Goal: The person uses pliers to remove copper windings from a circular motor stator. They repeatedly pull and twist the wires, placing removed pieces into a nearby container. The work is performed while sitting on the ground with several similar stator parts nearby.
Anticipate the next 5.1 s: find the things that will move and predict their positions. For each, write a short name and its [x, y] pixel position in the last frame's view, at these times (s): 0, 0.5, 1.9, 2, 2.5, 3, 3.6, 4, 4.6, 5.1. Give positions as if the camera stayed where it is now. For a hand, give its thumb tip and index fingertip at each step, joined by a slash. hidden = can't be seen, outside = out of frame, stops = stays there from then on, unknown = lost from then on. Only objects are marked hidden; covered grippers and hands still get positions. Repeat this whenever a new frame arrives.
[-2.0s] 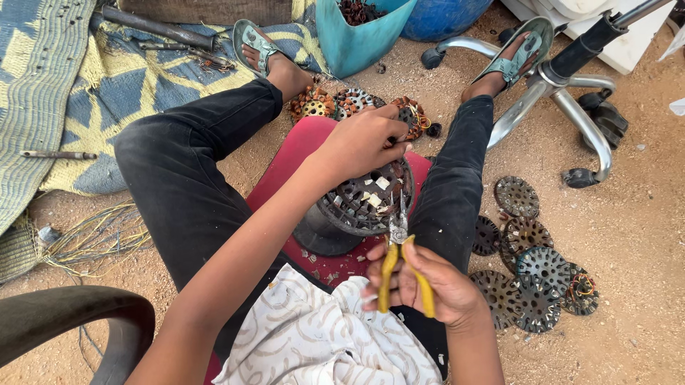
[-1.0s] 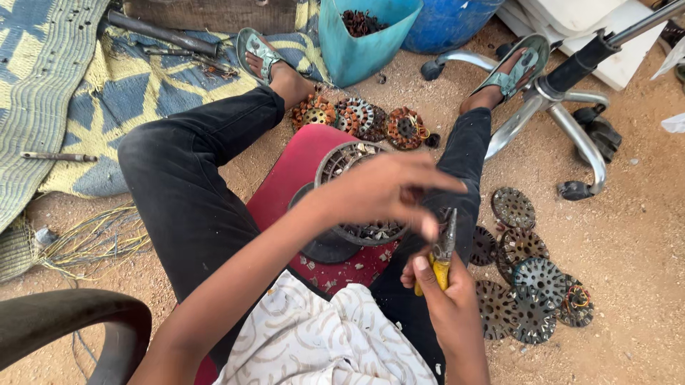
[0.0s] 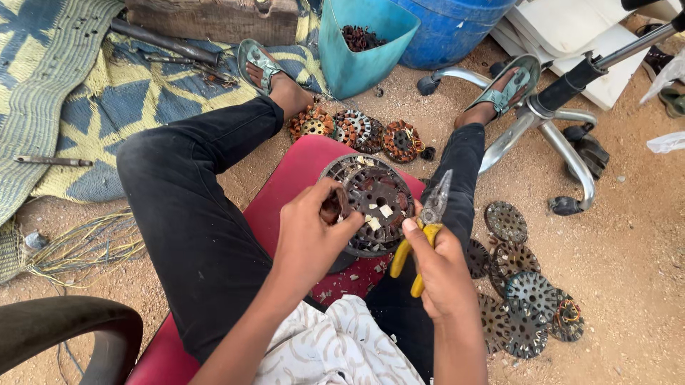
yellow-handled pliers: [426, 229] [432, 237] [409, 267] [411, 264] [403, 265] [389, 260] [390, 251] [396, 257] [386, 251] [425, 275]
bunch of dark copper windings: [335, 205] [345, 212] [407, 158] [407, 159] [406, 156] [400, 152] [406, 155] [407, 157] [405, 158] [405, 144]
left hand: [356, 217]/[341, 200] [362, 220]/[350, 207] [412, 181]/[410, 153] [413, 182]/[413, 153] [410, 180]/[409, 153] [406, 175]/[408, 148] [410, 179]/[416, 151] [410, 179]/[415, 149] [407, 180]/[410, 153] [421, 161]/[415, 130]
right hand: [410, 222]/[405, 204] [421, 226]/[410, 208] [418, 284]/[417, 260] [420, 282]/[424, 265] [405, 268]/[410, 270] [389, 270]/[395, 272] [394, 259]/[399, 264] [414, 289]/[383, 259] [371, 288]/[389, 274] [401, 284]/[416, 271]

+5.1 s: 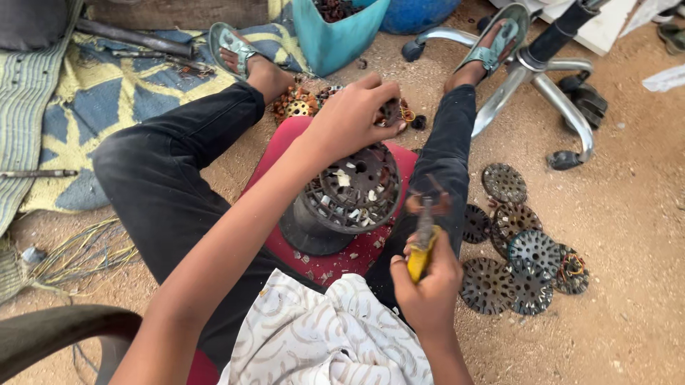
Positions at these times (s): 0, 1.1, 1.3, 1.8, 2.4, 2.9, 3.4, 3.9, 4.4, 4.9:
yellow-handled pliers: [422, 244] [427, 245] [420, 240] [419, 220] [406, 233] [413, 225] [407, 221] [413, 222] [416, 226] [414, 231]
bunch of dark copper windings: [389, 112] [356, 81] [374, 90] [385, 117] [381, 115] [387, 118] [383, 117] [394, 124] stops
left hand: [407, 128]/[397, 96] [374, 75]/[381, 78] [403, 104]/[397, 84] [388, 130]/[389, 105] [385, 128]/[387, 98] [386, 131]/[392, 103] [387, 130]/[392, 102] [394, 139]/[400, 112] [393, 142]/[398, 116] [391, 139]/[397, 119]
right hand: [399, 255]/[412, 241] [417, 255]/[431, 237] [413, 254]/[427, 237] [426, 234]/[429, 218] [396, 246]/[396, 242] [406, 238]/[409, 239] [417, 216]/[390, 229] [402, 227]/[416, 229] [409, 245]/[429, 246] [440, 249]/[411, 236]

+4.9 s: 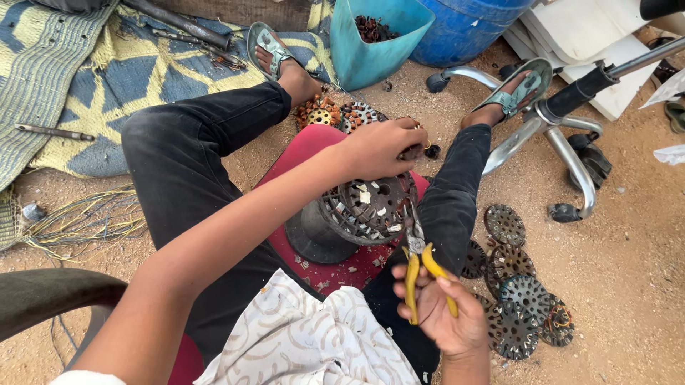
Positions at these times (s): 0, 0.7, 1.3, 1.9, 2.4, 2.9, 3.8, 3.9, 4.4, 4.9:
yellow-handled pliers: [418, 257] [356, 246] [394, 258] [396, 258] [404, 256] [394, 257] [399, 255] [398, 260] [386, 254] [399, 247]
dark round slotted motor stator: [381, 191] [373, 183] [381, 191] [380, 191] [380, 191] [380, 194] [372, 191] [372, 192] [367, 194] [362, 192]
bunch of dark copper windings: [412, 153] [418, 153] [425, 164] [423, 162] [423, 161] [423, 167] [417, 160] [418, 162] [418, 162] [423, 165]
left hand: [410, 164]/[419, 146] [415, 164]/[419, 152] [427, 176]/[438, 159] [424, 175]/[430, 158] [423, 172]/[430, 155] [422, 182]/[434, 160] [413, 174]/[426, 155] [416, 176]/[427, 156] [411, 172]/[429, 154] [401, 170]/[437, 154]
right hand: [442, 279]/[414, 262] [352, 262]/[350, 238] [382, 288]/[397, 271] [381, 271]/[398, 280] [435, 280]/[381, 267] [388, 274]/[406, 260] [414, 264]/[384, 252] [416, 274]/[395, 254] [354, 286]/[404, 255] [386, 275]/[415, 255]

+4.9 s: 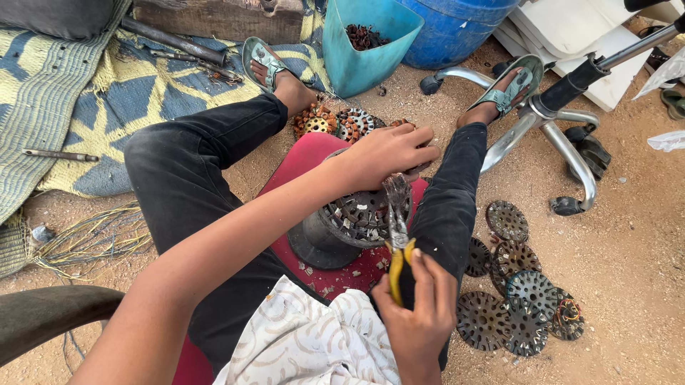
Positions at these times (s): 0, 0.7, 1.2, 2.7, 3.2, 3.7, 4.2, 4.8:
yellow-handled pliers: [400, 248] [410, 255] [487, 279] [441, 278] [441, 279] [442, 279] stops
dark round slotted motor stator: [361, 196] [379, 200] [381, 203] [380, 195] [380, 195] [380, 195] [379, 195] [385, 199]
bunch of dark copper windings: [420, 166] [418, 170] [420, 156] [335, 189] [392, 221] [485, 261] hidden hidden
left hand: [398, 172]/[432, 154] [422, 179]/[428, 162] [431, 169]/[436, 154] [360, 197]/[371, 169] [414, 243]/[428, 205] [440, 244]/[433, 188] [369, 178]/[371, 160] [397, 249]/[394, 161]
right hand: [389, 276]/[416, 255] [401, 271]/[408, 259] [499, 295]/[465, 274] [428, 299]/[453, 280] [472, 270]/[449, 247] [552, 253]/[523, 230] outside [434, 307]/[454, 300]

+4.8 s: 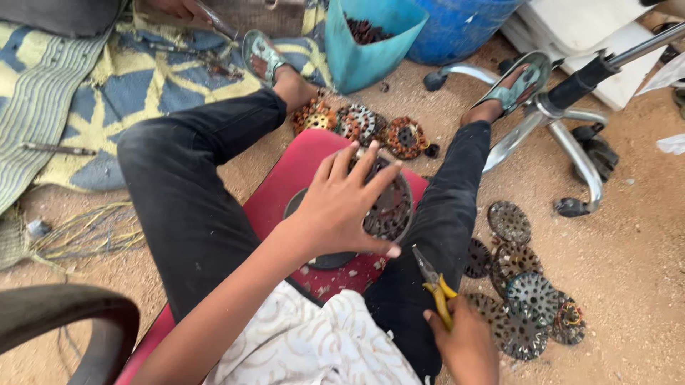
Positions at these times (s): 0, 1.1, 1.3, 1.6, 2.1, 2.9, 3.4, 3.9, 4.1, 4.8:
yellow-handled pliers: [437, 287] [419, 274] [415, 274] [407, 262] [389, 258] [386, 237] [393, 247] [422, 241] [429, 246] [443, 262]
dark round slotted motor stator: [380, 200] [375, 198] [372, 197] [372, 189] [372, 193] [371, 199] [369, 193] stops
small copper coil piece: hidden hidden hidden hidden hidden hidden hidden [418, 219] [429, 219] [446, 234]
left hand: [392, 251]/[391, 161] [365, 243]/[403, 161] [371, 241]/[400, 160] [410, 167]/[405, 159] [407, 160]/[402, 152] [416, 151]/[412, 143] [414, 137]/[416, 144] [386, 257]/[388, 223] [380, 264]/[396, 238] [353, 231]/[350, 227]
right hand: [431, 309]/[452, 303] [421, 294]/[433, 285] [420, 293]/[429, 280] [413, 278]/[425, 256] [391, 275]/[405, 243] [378, 250]/[383, 250] [385, 267]/[401, 254] [408, 267]/[412, 247] [410, 269]/[412, 243] [424, 280]/[423, 253]

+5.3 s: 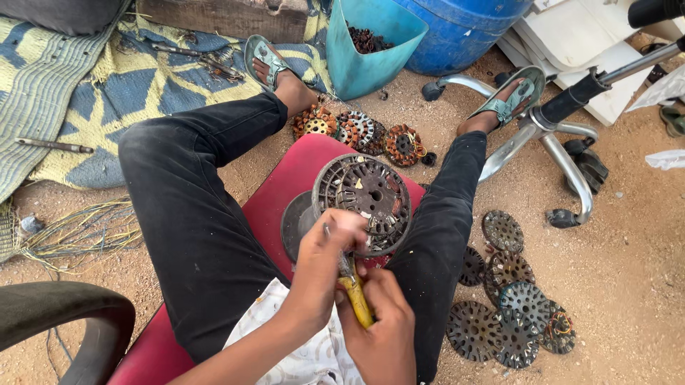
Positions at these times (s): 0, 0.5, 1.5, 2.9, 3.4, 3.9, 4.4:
yellow-handled pliers: [350, 282] [355, 281] [420, 201] [409, 264] [394, 266] [385, 255] [383, 271]
left hand: [343, 216]/[356, 229] [340, 197]/[361, 221] [361, 244]/[334, 184] [402, 175]/[388, 168] [402, 174]/[387, 166] [401, 173]/[390, 166] [405, 177]/[391, 165]
right hand: [345, 298]/[357, 292] [350, 311]/[339, 297] [408, 220]/[404, 205] [412, 277]/[421, 258] [391, 273]/[403, 259] [383, 273]/[377, 265] [377, 284]/[393, 270]

